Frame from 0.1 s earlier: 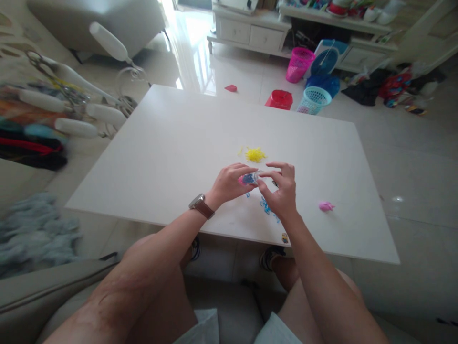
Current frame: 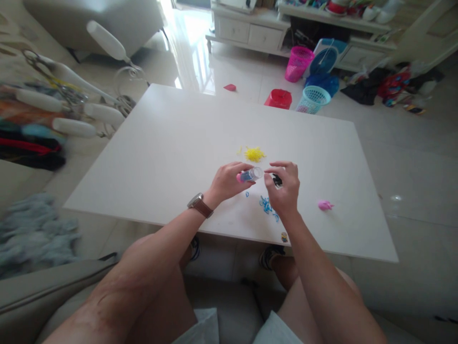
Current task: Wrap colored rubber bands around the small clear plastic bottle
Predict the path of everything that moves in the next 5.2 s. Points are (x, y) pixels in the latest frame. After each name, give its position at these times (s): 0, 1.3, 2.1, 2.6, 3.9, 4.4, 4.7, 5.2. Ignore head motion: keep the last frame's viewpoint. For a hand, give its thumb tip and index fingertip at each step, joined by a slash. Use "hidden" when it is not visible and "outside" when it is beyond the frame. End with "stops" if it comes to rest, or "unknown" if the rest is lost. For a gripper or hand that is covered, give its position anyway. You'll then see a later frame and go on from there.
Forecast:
small clear plastic bottle: (249, 176) (262, 173) (250, 181) (252, 181) (256, 181) (254, 176) (255, 175) (251, 177)
bunch of blue rubber bands: (266, 204) (266, 203) (264, 190) (260, 183) (265, 182) (258, 173) (258, 174) (254, 177)
left hand: (251, 181)/(254, 171) (267, 181)/(263, 171) (243, 181)/(251, 179) (246, 183)/(255, 181) (252, 186)/(259, 182) (254, 183)/(257, 176) (254, 183)/(257, 175) (250, 181)/(254, 175)
right hand: (267, 174)/(264, 175) (266, 211)/(266, 192) (265, 193)/(264, 193) (263, 185)/(263, 187) (273, 183)/(270, 182) (266, 188)/(262, 181) (264, 185)/(264, 171) (260, 189)/(260, 173)

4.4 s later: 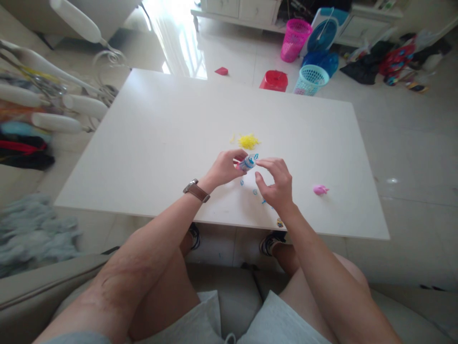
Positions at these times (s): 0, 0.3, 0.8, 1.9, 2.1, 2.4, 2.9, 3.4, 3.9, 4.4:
small clear plastic bottle: (247, 163) (248, 162) (244, 164) (205, 154) (208, 157) (210, 159) (219, 157) (239, 171) (243, 173) (234, 162)
left hand: (247, 171)/(250, 163) (247, 171)/(249, 162) (243, 169)/(246, 162) (212, 165)/(204, 156) (213, 165)/(207, 158) (215, 167)/(210, 160) (220, 165)/(218, 157) (234, 176)/(239, 171) (244, 182)/(245, 173) (236, 172)/(234, 163)
right hand: (258, 174)/(253, 167) (256, 172)/(255, 157) (251, 175)/(250, 159) unknown

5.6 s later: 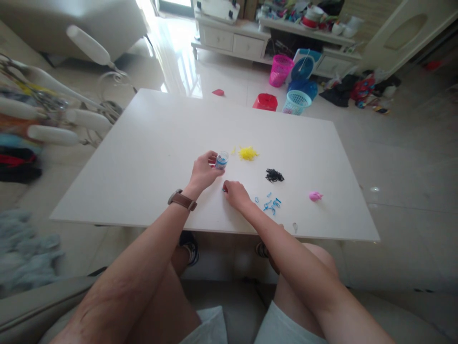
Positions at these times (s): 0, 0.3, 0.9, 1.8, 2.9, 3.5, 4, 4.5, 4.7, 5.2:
small clear plastic bottle: (221, 161) (224, 165) (235, 171) (235, 165) (246, 179) (244, 178) (245, 177) (246, 177) (245, 177) (243, 170)
bunch of blue rubber bands: (272, 204) (272, 204) (272, 204) (270, 204) (255, 178) (250, 177) (252, 176) (253, 177) (252, 175) (246, 168)
left hand: (225, 171)/(220, 161) (223, 175)/(223, 165) (232, 178)/(236, 170) (238, 174)/(235, 166) (240, 183)/(247, 179) (241, 183)/(247, 178) (242, 183)/(248, 177) (243, 182)/(249, 178) (244, 183)/(249, 176) (247, 179)/(244, 171)
right hand: (228, 192)/(224, 191) (239, 168)/(239, 166) (246, 167)/(245, 169) (274, 209)/(271, 200) (258, 178)/(254, 179) (253, 178)/(249, 179) (258, 177)/(251, 180) (255, 177)/(256, 178) (254, 175)/(253, 179) (258, 201)/(255, 197)

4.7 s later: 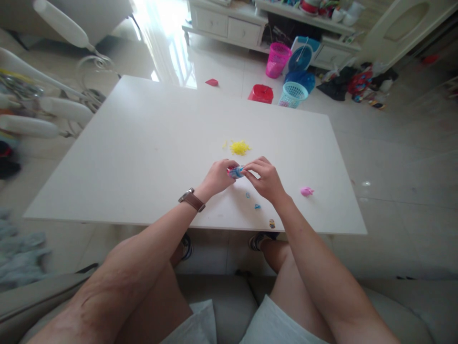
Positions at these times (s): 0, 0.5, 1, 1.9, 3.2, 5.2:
bunch of blue rubber bands: (240, 171) (236, 163) (237, 162) hidden hidden hidden
right hand: (243, 171)/(243, 174) (250, 196)/(246, 192) (259, 208)/(255, 204) (245, 173)/(243, 176) (241, 177)/(241, 176) (259, 169)/(257, 166)

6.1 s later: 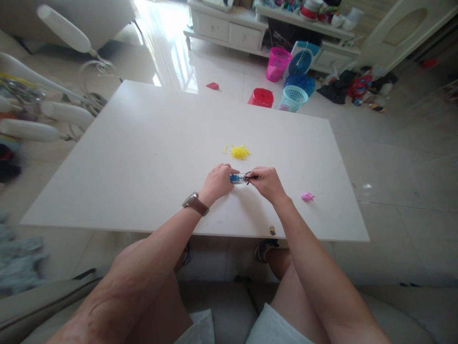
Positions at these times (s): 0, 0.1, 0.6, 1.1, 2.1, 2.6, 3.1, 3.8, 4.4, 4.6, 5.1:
small clear plastic bottle: (238, 179) (238, 179) (236, 179) (235, 177) (234, 176) (235, 176) (236, 172) (230, 166) (227, 169) (230, 173) (233, 173)
bunch of black rubber bands: (248, 178) (248, 178) (247, 179) (246, 178) (242, 174) (243, 175) (242, 169) (232, 163) (230, 167) (234, 172) (236, 172)
left hand: (231, 181)/(239, 180) (231, 181)/(240, 178) (231, 181)/(238, 179) (227, 180)/(235, 177) (229, 182)/(237, 172) (229, 180)/(239, 173) (234, 179)/(240, 171) (230, 175)/(232, 165) (223, 178)/(228, 169) (224, 178)/(231, 172) (229, 179)/(236, 172)
right hand: (249, 179)/(244, 179) (247, 178)/(243, 179) (246, 179)/(243, 180) (244, 177)/(240, 180) (244, 171)/(242, 168) (245, 174)/(244, 170) (255, 166)/(253, 165) (244, 183)/(239, 180) (245, 167)/(244, 168) (240, 168)/(240, 169) (239, 170)/(237, 174)

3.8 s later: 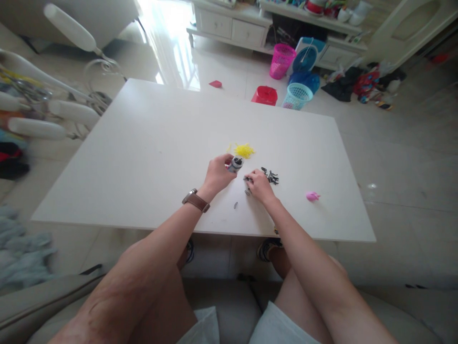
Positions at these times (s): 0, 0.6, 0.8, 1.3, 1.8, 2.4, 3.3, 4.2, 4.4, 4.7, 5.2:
small clear plastic bottle: (235, 164) (232, 168) (235, 171) (238, 171) (236, 166) (237, 166) (240, 174) (243, 178) (246, 180) (245, 173) (241, 170)
bunch of black rubber bands: (238, 161) (235, 165) (239, 170) (241, 170) (238, 163) (239, 163) (242, 174) (242, 174) (242, 173) (242, 173) (241, 169)
left hand: (235, 173)/(237, 164) (228, 176)/(233, 168) (229, 177)/(236, 170) (234, 177)/(241, 170) (234, 176)/(237, 167) (235, 176)/(237, 167) (232, 177)/(242, 173) (235, 179)/(248, 177) (239, 180)/(250, 178) (240, 179)/(250, 174) (246, 178)/(244, 171)
right hand: (248, 181)/(244, 178) (250, 165)/(250, 167) (246, 167)/(246, 168) (245, 169)/(242, 173) (249, 191)/(252, 187) (239, 204)/(236, 206) (250, 174)/(245, 174) (241, 200)/(252, 204) (241, 199)/(249, 202) (247, 188)/(249, 192) (270, 170)/(272, 167)

